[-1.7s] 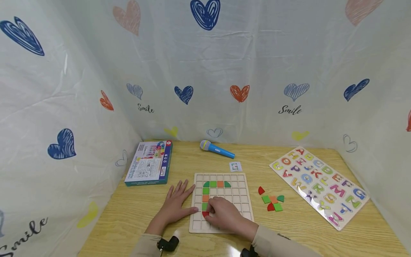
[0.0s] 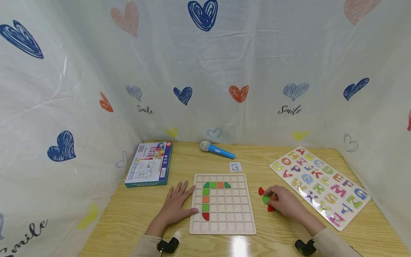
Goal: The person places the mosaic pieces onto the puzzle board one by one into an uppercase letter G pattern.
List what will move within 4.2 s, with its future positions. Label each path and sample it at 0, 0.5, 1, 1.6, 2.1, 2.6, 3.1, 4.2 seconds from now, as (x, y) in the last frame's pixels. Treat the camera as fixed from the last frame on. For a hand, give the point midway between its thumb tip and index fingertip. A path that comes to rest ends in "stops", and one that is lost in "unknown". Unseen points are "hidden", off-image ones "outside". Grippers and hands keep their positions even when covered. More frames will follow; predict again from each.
light green square tile: (266, 199) (266, 200) (253, 199) (226, 210) (214, 216) stops
right hand: (264, 202) (265, 202) (252, 200) (224, 212) (213, 218) (211, 219) (227, 211) (271, 202)

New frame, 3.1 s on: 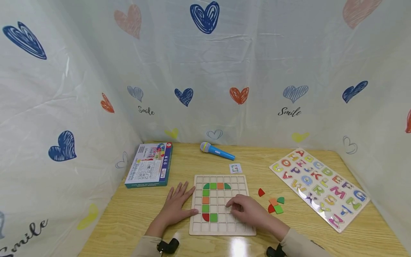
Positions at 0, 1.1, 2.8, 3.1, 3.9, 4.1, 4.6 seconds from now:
orange square tile: (273, 201) (273, 201) (234, 211) (227, 213) (222, 217) stops
right hand: (227, 211) (271, 203) (232, 211) (224, 214) (220, 220) stops

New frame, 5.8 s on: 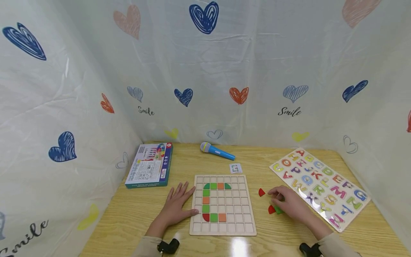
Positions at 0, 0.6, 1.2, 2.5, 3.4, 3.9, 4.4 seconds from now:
dark green quarter-circle tile: (282, 197) (283, 198) (281, 196) (232, 216) stops
right hand: (269, 199) (280, 202) (278, 199) (230, 218) (227, 220) (239, 212) (266, 204)

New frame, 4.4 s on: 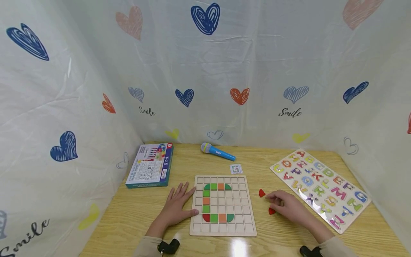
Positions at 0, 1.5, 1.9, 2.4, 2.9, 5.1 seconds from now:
light green square tile: hidden (266, 202) (246, 205) (231, 209) stops
right hand: (266, 205) (265, 203) (246, 206) (230, 209) (228, 211) (260, 197)

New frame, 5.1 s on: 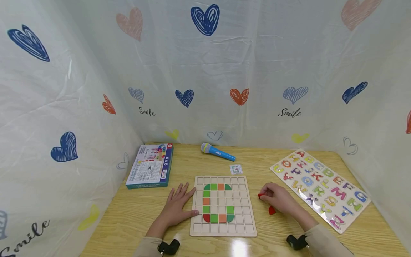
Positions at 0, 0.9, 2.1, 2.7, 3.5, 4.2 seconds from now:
red quarter-circle tile: (260, 196) (233, 199) (228, 201) stops
right hand: (260, 197) (231, 199) (226, 203) (248, 201) (269, 212) (264, 209)

